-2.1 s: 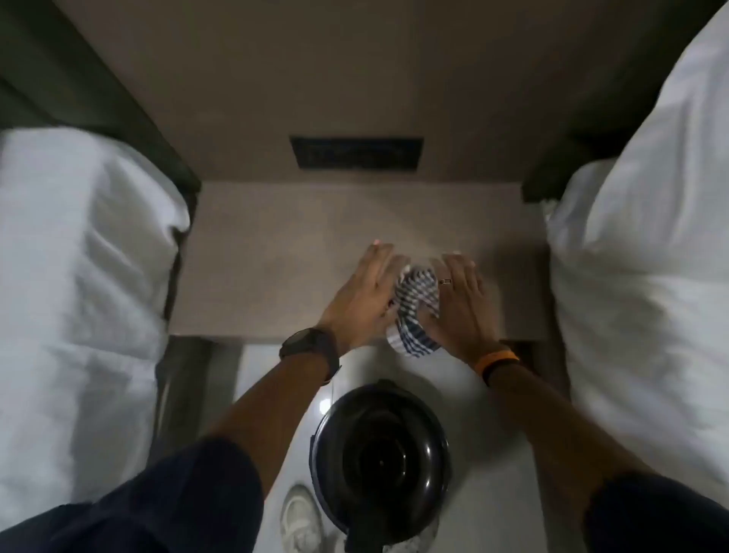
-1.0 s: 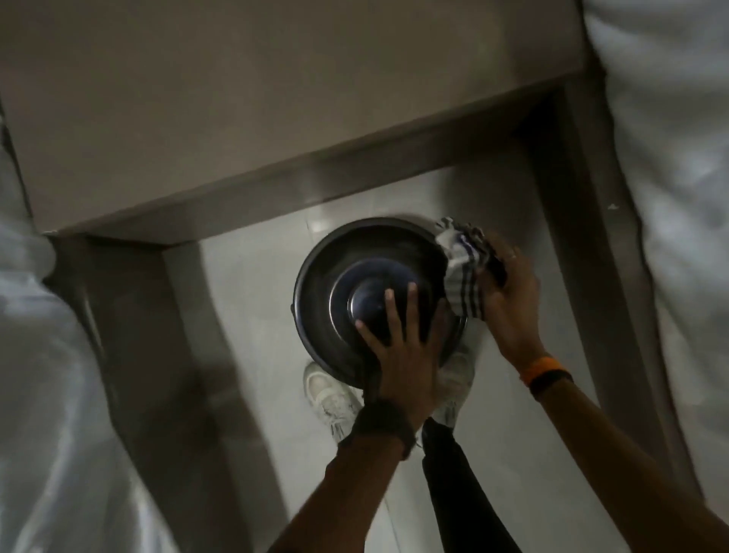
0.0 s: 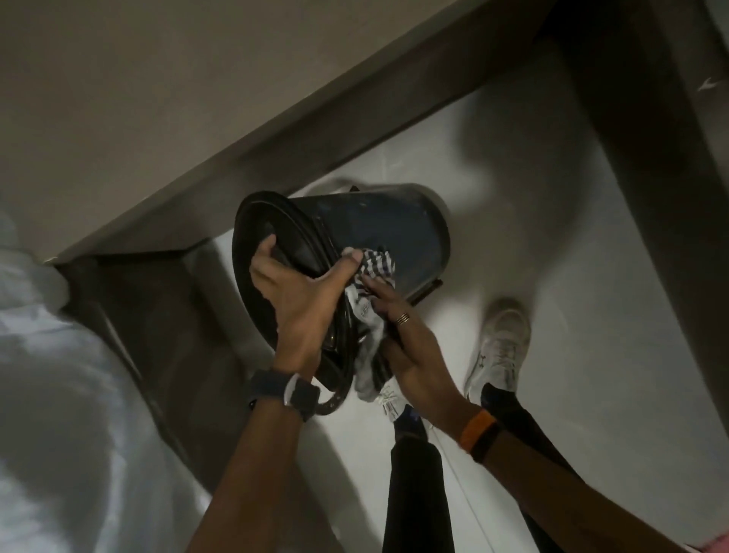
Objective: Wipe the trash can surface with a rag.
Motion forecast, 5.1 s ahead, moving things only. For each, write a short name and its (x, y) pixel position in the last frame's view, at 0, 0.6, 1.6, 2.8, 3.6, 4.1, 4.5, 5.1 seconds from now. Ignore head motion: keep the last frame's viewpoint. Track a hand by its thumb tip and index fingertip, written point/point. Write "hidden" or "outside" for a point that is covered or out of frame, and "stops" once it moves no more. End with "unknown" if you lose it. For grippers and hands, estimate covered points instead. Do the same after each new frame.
black and white checkered rag: (371, 306) (375, 283) (346, 284) (392, 263) (477, 235) (442, 234) (443, 239) (406, 213)
gray pedal trash can with black lid: (342, 265) (333, 264) (346, 295) (393, 280) (406, 265) (398, 250) (401, 252) (428, 254)
left hand: (360, 248)/(281, 227) (323, 246)/(261, 210) (347, 358)/(291, 292) (289, 266)/(288, 253) (330, 223)/(326, 216) (366, 285)/(358, 267) (332, 252)/(314, 233) (384, 228)/(370, 221)
right hand: (376, 320)/(361, 284) (358, 309)/(376, 274) (334, 295)/(311, 272) (393, 297)/(379, 266) (474, 237)/(488, 217) (440, 235)/(447, 208) (441, 251)/(450, 224) (399, 235)/(392, 203)

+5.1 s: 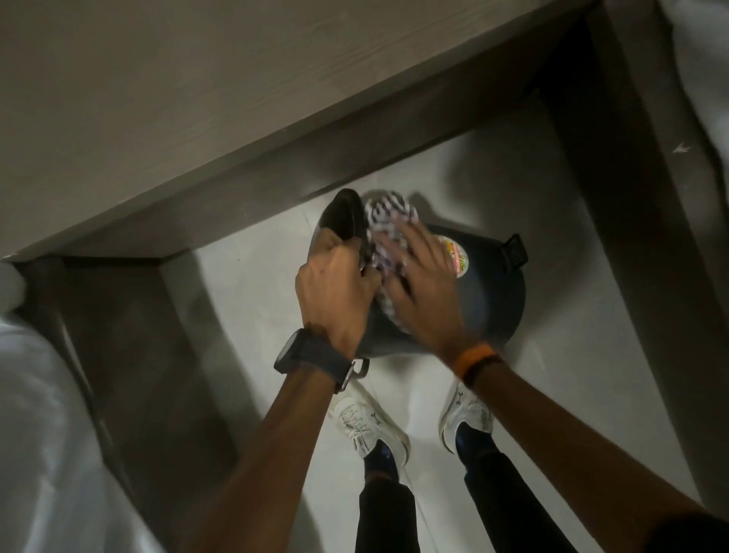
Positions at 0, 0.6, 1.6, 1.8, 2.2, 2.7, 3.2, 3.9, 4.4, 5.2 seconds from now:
black and white checkered rag: (393, 242) (429, 249) (379, 275) (366, 273) (366, 279) (444, 313) (425, 271) (389, 287) (423, 282) (428, 262)
gray pedal trash can with black lid: (412, 285) (407, 281) (392, 332) (389, 328) (396, 330) (372, 302) (381, 323) (366, 365) (365, 375) (367, 354)
left hand: (370, 255)/(356, 246) (404, 348)/(392, 327) (329, 297)/(337, 239) (327, 277)/(320, 224) (324, 281)/(328, 233) (353, 295)/(335, 255) (423, 356)/(348, 262) (407, 459)/(348, 348) (430, 448)/(367, 351) (449, 346)/(363, 294)
right hand: (385, 263)/(380, 230) (431, 244)/(425, 213) (378, 270)/(371, 249) (372, 279)/(360, 253) (370, 281)/(358, 262) (446, 323)/(449, 292) (423, 291)/(413, 263) (382, 290)/(378, 277) (424, 295)/(411, 287) (432, 278)/(425, 259)

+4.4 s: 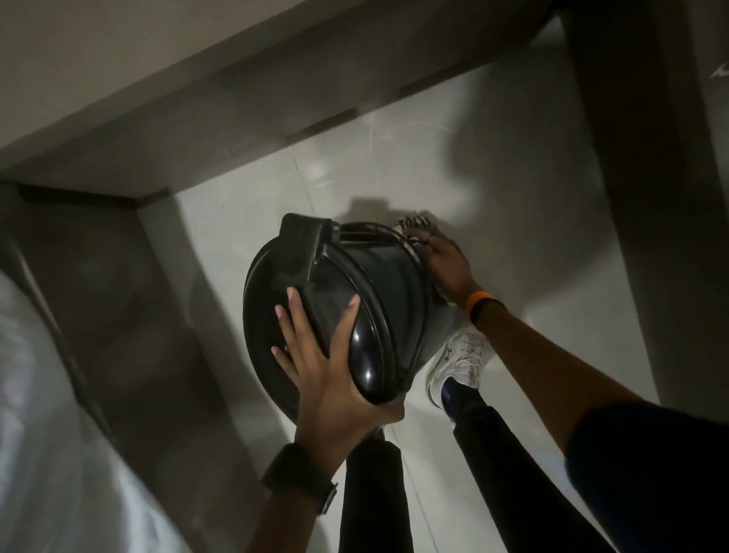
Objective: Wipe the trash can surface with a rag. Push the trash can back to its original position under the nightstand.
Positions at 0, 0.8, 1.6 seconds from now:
black and white checkered rag: (417, 230) (423, 205) outside
gray pedal trash can with black lid: (347, 317) (349, 291) (368, 263)
left hand: (414, 395)/(352, 295) (440, 288)/(349, 230) (350, 18)/outside
right hand: (417, 244)/(404, 236) (427, 222)/(420, 203) outside

